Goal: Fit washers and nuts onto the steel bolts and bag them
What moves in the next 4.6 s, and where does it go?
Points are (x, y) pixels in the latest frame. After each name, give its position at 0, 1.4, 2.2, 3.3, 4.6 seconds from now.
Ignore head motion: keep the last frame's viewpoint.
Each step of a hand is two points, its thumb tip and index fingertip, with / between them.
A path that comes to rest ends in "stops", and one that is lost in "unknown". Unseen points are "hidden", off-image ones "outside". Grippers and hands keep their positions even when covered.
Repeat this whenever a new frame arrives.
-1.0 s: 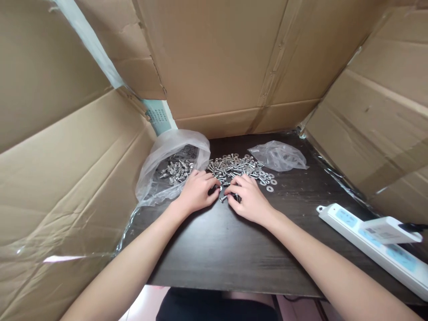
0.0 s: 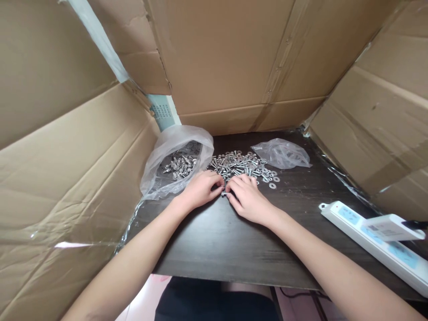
steel bolt: (225, 194) (226, 184) (225, 184) (232, 184) (221, 181)
left hand: (222, 187)/(222, 188) (228, 182)/(230, 178) (227, 187)/(231, 182) (226, 187)/(230, 184) (227, 183)/(228, 187)
right hand: (228, 193)/(228, 195) (232, 187)/(229, 186) (231, 185)/(226, 185) (227, 189)/(235, 185) (235, 159)/(227, 159)

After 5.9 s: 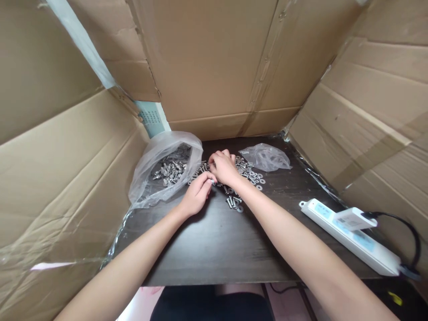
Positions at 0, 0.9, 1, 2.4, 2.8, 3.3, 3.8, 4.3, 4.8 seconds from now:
left hand: (212, 179)/(216, 183) (218, 183)/(220, 185) (219, 183)/(220, 184) (220, 179)/(220, 178) (223, 184)/(222, 185) (222, 184)/(223, 185) (221, 182)/(221, 179) (222, 186)/(223, 182) (222, 188)/(220, 184)
right hand: (212, 164)/(210, 166) (222, 182)/(221, 178) (222, 183)/(221, 178) (225, 181)/(221, 181) (225, 183)/(218, 184) (222, 182)/(220, 186) (223, 190)/(229, 198) (223, 185)/(226, 192) (223, 184)/(224, 189)

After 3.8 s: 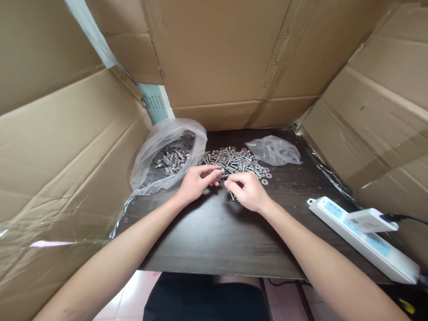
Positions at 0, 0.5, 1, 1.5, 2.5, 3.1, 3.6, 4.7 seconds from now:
left hand: (224, 173)/(224, 170) (225, 177)/(226, 174) (224, 180)/(223, 175) (221, 176)/(222, 172) (222, 180)/(218, 176) stops
right hand: (225, 181)/(231, 190) (225, 176)/(228, 184) (226, 175)/(227, 181) (225, 175)/(224, 177) (224, 175)/(221, 180) (226, 175)/(222, 177) (224, 175)/(224, 183) (225, 178)/(224, 180)

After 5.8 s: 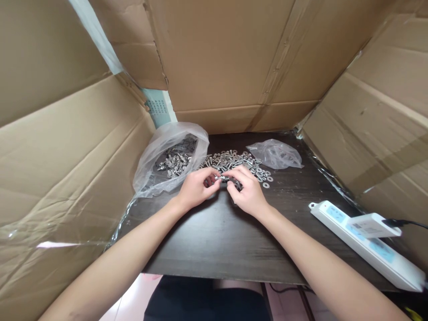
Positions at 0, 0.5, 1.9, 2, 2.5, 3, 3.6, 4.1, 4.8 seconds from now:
right hand: (231, 180)/(223, 178) (230, 181)/(226, 182) stops

